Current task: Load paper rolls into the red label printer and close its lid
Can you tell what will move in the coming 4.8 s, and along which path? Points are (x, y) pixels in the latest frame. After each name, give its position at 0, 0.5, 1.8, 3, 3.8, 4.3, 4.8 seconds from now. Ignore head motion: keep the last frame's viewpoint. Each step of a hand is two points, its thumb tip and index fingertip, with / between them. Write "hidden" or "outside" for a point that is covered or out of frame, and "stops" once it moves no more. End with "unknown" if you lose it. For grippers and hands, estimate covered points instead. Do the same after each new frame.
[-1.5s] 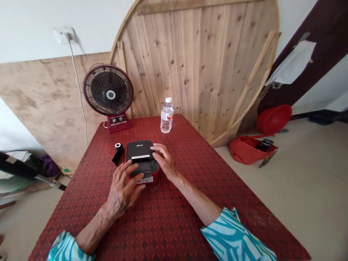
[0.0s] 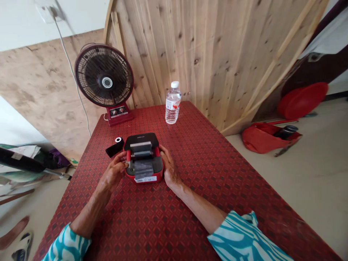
black paper roll with white core: hidden (141, 154) (101, 143) (108, 158) stops
black paper roll with white core: (120, 143) (120, 143) (120, 143) (111, 142) (141, 149) (144, 154) (147, 155)
left hand: (128, 164)/(129, 153) (128, 158)/(127, 149) (105, 147)/(100, 138) (114, 143)/(114, 138) (142, 153)/(146, 151) (144, 159)/(145, 158) (147, 173)/(149, 171)

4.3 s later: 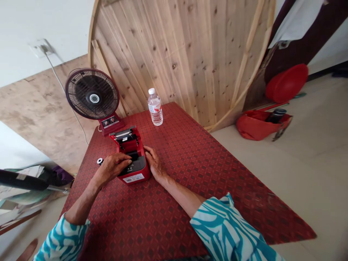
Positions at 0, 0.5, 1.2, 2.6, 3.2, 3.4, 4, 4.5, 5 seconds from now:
left hand: (130, 160)/(133, 160) (132, 171)/(135, 170) (127, 177)/(135, 172) (104, 163)/(106, 159) (117, 165)/(119, 157) (118, 166)/(119, 157) (118, 167)/(118, 158) (117, 166)/(121, 159) (119, 167)/(121, 158)
right hand: (146, 152)/(142, 147) (147, 152)/(142, 147) (142, 131)/(136, 137) (146, 153)/(144, 148) stops

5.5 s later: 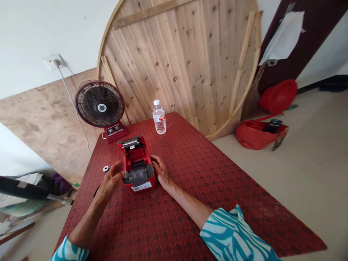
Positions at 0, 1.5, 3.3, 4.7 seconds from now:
black paper roll with white core: (107, 171) (107, 171) hidden (126, 168)
black paper roll with white core: (138, 165) (118, 161) stops
left hand: (123, 172)/(123, 162) (119, 161)/(115, 158) unknown

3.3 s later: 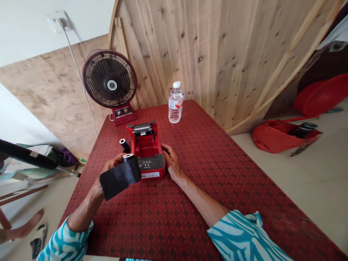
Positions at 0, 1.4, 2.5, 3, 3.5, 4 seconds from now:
black paper roll with white core: hidden (135, 156) (146, 149) (148, 151) (146, 152) (145, 153)
right hand: (163, 151)/(159, 145) (163, 151)/(159, 145) (163, 151)/(158, 144) (163, 151)/(159, 145) (163, 151)/(159, 145) (161, 129)/(153, 133)

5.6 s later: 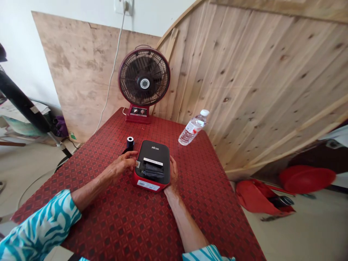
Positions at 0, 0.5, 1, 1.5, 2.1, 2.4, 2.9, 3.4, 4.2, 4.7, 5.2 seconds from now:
black paper roll with white core: (153, 159) (153, 159) (153, 157) (150, 157) (152, 159) (136, 130) (121, 143) stops
black paper roll with white core: (130, 143) (130, 143) (130, 143) (130, 143) (130, 143) (130, 143) (130, 143) (131, 142) (153, 154) (150, 158) (154, 160)
left hand: (137, 163)/(138, 154) (135, 164)/(137, 154) (149, 149)/(156, 153) (152, 154)/(152, 158) (153, 162)/(157, 162) (133, 133)/(138, 128) (121, 143)/(122, 139) (128, 143)/(130, 139) (154, 159)/(157, 151) (152, 160)/(154, 158) (150, 167)/(153, 167)

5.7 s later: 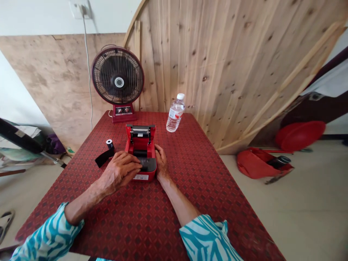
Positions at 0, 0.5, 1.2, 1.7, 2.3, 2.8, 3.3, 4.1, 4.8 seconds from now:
black paper roll with white core: (140, 154) (139, 154) (139, 154) (139, 154) (139, 154) (139, 154) (141, 152) (113, 131) (121, 139)
left hand: (139, 169)/(143, 169) (138, 178)/(142, 170) (128, 165)/(129, 155) (126, 158)/(126, 149) (127, 160)/(128, 149) (125, 159)/(128, 148) (142, 154)/(146, 156) (115, 133)/(112, 126) (115, 134)/(114, 131)
right hand: (156, 151)/(153, 145) (161, 129)/(152, 130) (154, 151)/(154, 143) (157, 152)/(155, 147) stops

